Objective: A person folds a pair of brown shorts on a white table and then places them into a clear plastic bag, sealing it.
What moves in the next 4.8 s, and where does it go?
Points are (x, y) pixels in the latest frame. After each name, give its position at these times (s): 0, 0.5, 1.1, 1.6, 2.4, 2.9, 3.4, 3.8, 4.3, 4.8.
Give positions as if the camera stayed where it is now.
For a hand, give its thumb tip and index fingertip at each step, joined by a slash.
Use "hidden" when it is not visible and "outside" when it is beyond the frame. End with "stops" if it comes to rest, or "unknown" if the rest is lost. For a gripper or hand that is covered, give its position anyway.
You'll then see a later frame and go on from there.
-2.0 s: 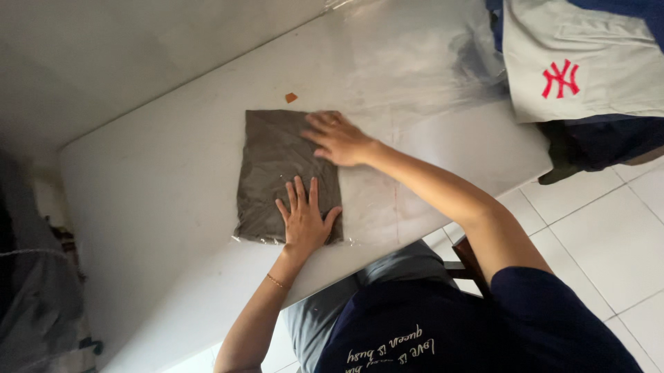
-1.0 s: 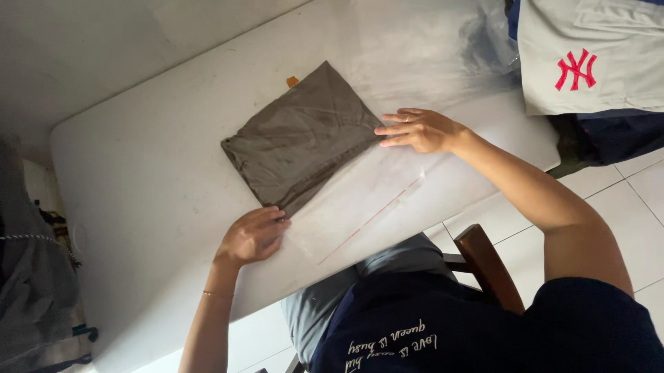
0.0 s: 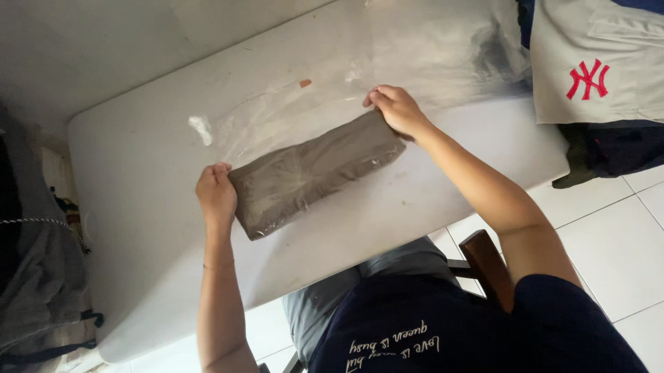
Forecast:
brown shorts in a clear plastic bag: (314, 172) (307, 173) (313, 168) (313, 168) (320, 179) (324, 185) stops
left hand: (216, 172)/(227, 173) (219, 166)/(217, 171) (275, 225)/(258, 208) (277, 229)/(251, 213) (232, 172)/(227, 181) (244, 163)/(241, 162) (246, 162)/(237, 158) (245, 162)/(230, 163) (241, 163)/(225, 158) (239, 163)/(228, 162)
right hand: (374, 100)/(367, 110) (354, 160)/(358, 128) (375, 167)/(383, 146) (374, 162)/(380, 144) (350, 101)/(362, 113) (347, 110)/(357, 113) (347, 109)/(353, 106) (345, 113)/(357, 112) (348, 113)/(356, 108) (351, 112)/(358, 106)

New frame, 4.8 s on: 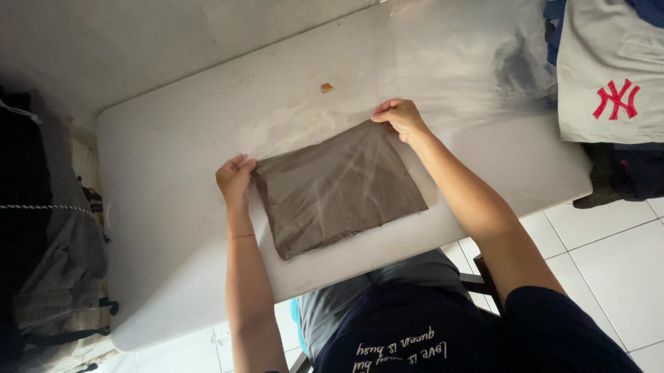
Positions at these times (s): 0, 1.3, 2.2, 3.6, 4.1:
brown shorts in a clear plastic bag: (337, 191) (329, 170) (333, 181) (338, 175) (337, 175)
left hand: (256, 164)/(244, 163) (274, 252)/(274, 245) (280, 243)/(284, 244) (318, 230)/(300, 213) (330, 209)/(316, 185)
right hand: (369, 121)/(376, 115) (418, 177)/(420, 180) (414, 177)/(411, 183) (395, 154)/(399, 155) (420, 198)/(422, 193)

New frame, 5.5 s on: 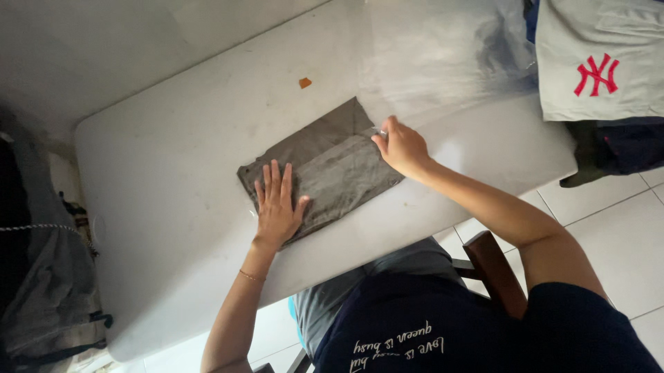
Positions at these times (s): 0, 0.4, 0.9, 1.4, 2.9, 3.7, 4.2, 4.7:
left hand: (310, 202)/(290, 171) (291, 196)/(277, 167) (294, 201)/(283, 176) (271, 207)/(274, 204) (262, 174)/(233, 165) (298, 158)/(275, 142) (294, 162)/(273, 145) (332, 221)/(314, 193)
right hand: (376, 144)/(386, 137) (348, 172)/(337, 156) (349, 171)/(340, 153) (372, 151)/(364, 153) (346, 128)/(354, 108) (316, 142)/(320, 119) (321, 140)/(321, 116) (365, 181)/(358, 157)

